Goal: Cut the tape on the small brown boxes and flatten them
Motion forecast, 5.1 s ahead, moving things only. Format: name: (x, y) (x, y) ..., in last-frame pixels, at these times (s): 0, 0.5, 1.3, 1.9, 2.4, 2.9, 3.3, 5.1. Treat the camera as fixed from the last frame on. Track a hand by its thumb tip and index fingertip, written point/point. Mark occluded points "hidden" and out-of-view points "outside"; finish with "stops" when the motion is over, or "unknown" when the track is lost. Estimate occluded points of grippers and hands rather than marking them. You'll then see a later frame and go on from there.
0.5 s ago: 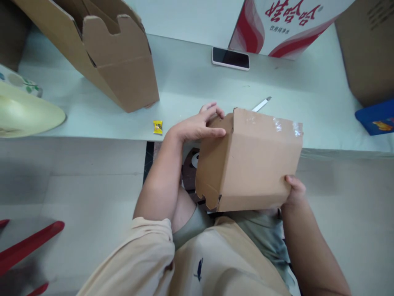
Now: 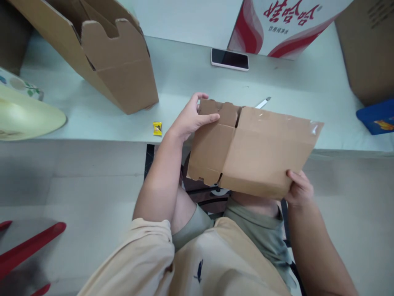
small brown cardboard box: (252, 150) (226, 152) (233, 150) (249, 157) (255, 148) (279, 138) (283, 114) hidden

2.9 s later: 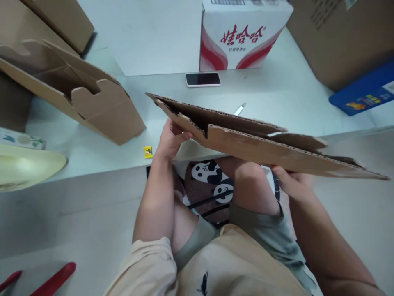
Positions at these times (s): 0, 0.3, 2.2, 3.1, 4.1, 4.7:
small brown cardboard box: (252, 141) (249, 122) hidden (281, 42) (281, 42) hidden
small brown cardboard box: (83, 95) (83, 95) (83, 95) (83, 95) hidden (192, 94)
left hand: (194, 134)/(186, 118) (187, 126)/(184, 108) (197, 114)/(207, 120) (124, 127)/(81, 108) unknown
right hand: (270, 168)/(273, 166) (272, 154)/(270, 139) unknown

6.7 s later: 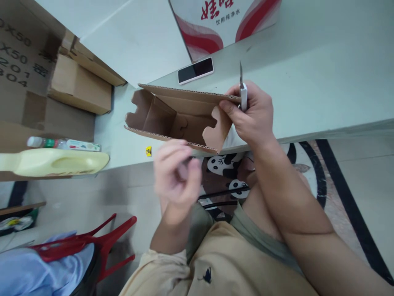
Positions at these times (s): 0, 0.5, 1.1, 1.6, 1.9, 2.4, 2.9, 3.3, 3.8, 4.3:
small brown cardboard box: (182, 118) (197, 117) (203, 122) (203, 123) (188, 110) (186, 99) (202, 103) (203, 113) (198, 110) (203, 108)
white utility knife: (243, 90) (247, 87) (245, 96) (267, 82) (237, 100) (228, 107) (235, 102) (235, 104) (271, 91) (259, 92)
left hand: (191, 159)/(189, 150) (150, 130)/(152, 125) (172, 124)/(167, 110) (172, 136)/(170, 118) (150, 138)/(146, 123) (168, 134)/(180, 131) (190, 138)/(183, 132) (198, 80)/(192, 82) (184, 81)/(187, 77) (192, 79)/(191, 81)
right hand: (219, 100)/(224, 104) (226, 95)/(229, 97) (228, 99)/(224, 106) (242, 86)/(235, 93) (224, 105)/(219, 106) (211, 114)/(197, 98) (222, 114)/(208, 111) (219, 116)/(208, 114) (250, 82)/(241, 89) (259, 70)/(248, 91)

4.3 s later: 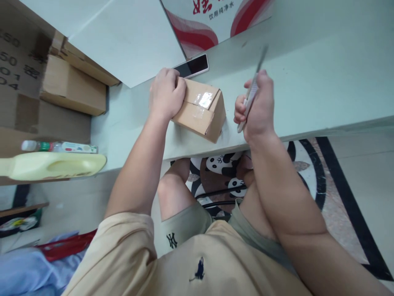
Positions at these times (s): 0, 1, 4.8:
small brown cardboard box: (197, 109) (192, 108) (182, 104)
white utility knife: (252, 92) (236, 109) (221, 108)
left hand: (184, 79)/(183, 80) (187, 79)/(192, 79) unknown
right hand: (251, 69)/(241, 91) (206, 100)/(209, 106) (208, 105)/(202, 101)

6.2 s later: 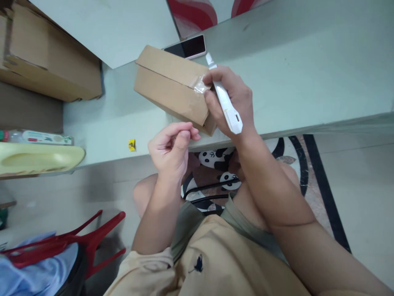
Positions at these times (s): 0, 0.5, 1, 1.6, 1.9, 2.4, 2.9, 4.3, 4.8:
small brown cardboard box: (174, 89) (174, 87) (178, 85) (177, 87) (178, 88) (174, 108) (151, 104) (158, 99) (170, 107)
white utility knife: (224, 97) (224, 96) (224, 96) (222, 97) (223, 98) (243, 91) (219, 112) (233, 105) (233, 105)
left hand: (187, 131)/(189, 125) (200, 134)/(194, 126) (190, 122)/(175, 102) (204, 132)/(194, 119) (191, 127)/(197, 117) (191, 125)/(172, 95) (128, 138)/(113, 133) (126, 133)/(124, 136) (121, 129)/(124, 130)
right hand: (209, 92)/(204, 88) (208, 93)/(203, 90) (208, 91)/(202, 86) (206, 92)/(198, 88) (206, 93)/(199, 89) (217, 80)/(213, 72) (216, 126)/(211, 98) (186, 120)/(190, 97) (210, 86)/(216, 104)

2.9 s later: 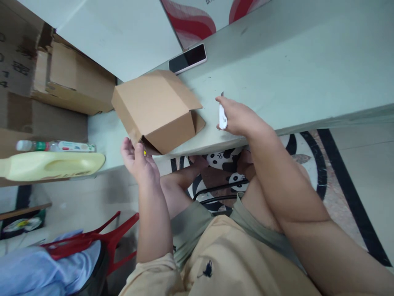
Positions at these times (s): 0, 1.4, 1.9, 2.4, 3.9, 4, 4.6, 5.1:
small brown cardboard box: (158, 111) (164, 106) (175, 113) (150, 93) hidden outside hidden hidden
white utility knife: (222, 113) (236, 105) (236, 105) (236, 105) (236, 105) (236, 105) (230, 112) (139, 92)
left hand: (139, 142)/(127, 139) (138, 138)/(137, 141) (134, 135)/(136, 136) unknown
right hand: (219, 127)/(213, 101) (190, 123)/(193, 102) (209, 90)/(217, 106) (218, 77)/(216, 99) unknown

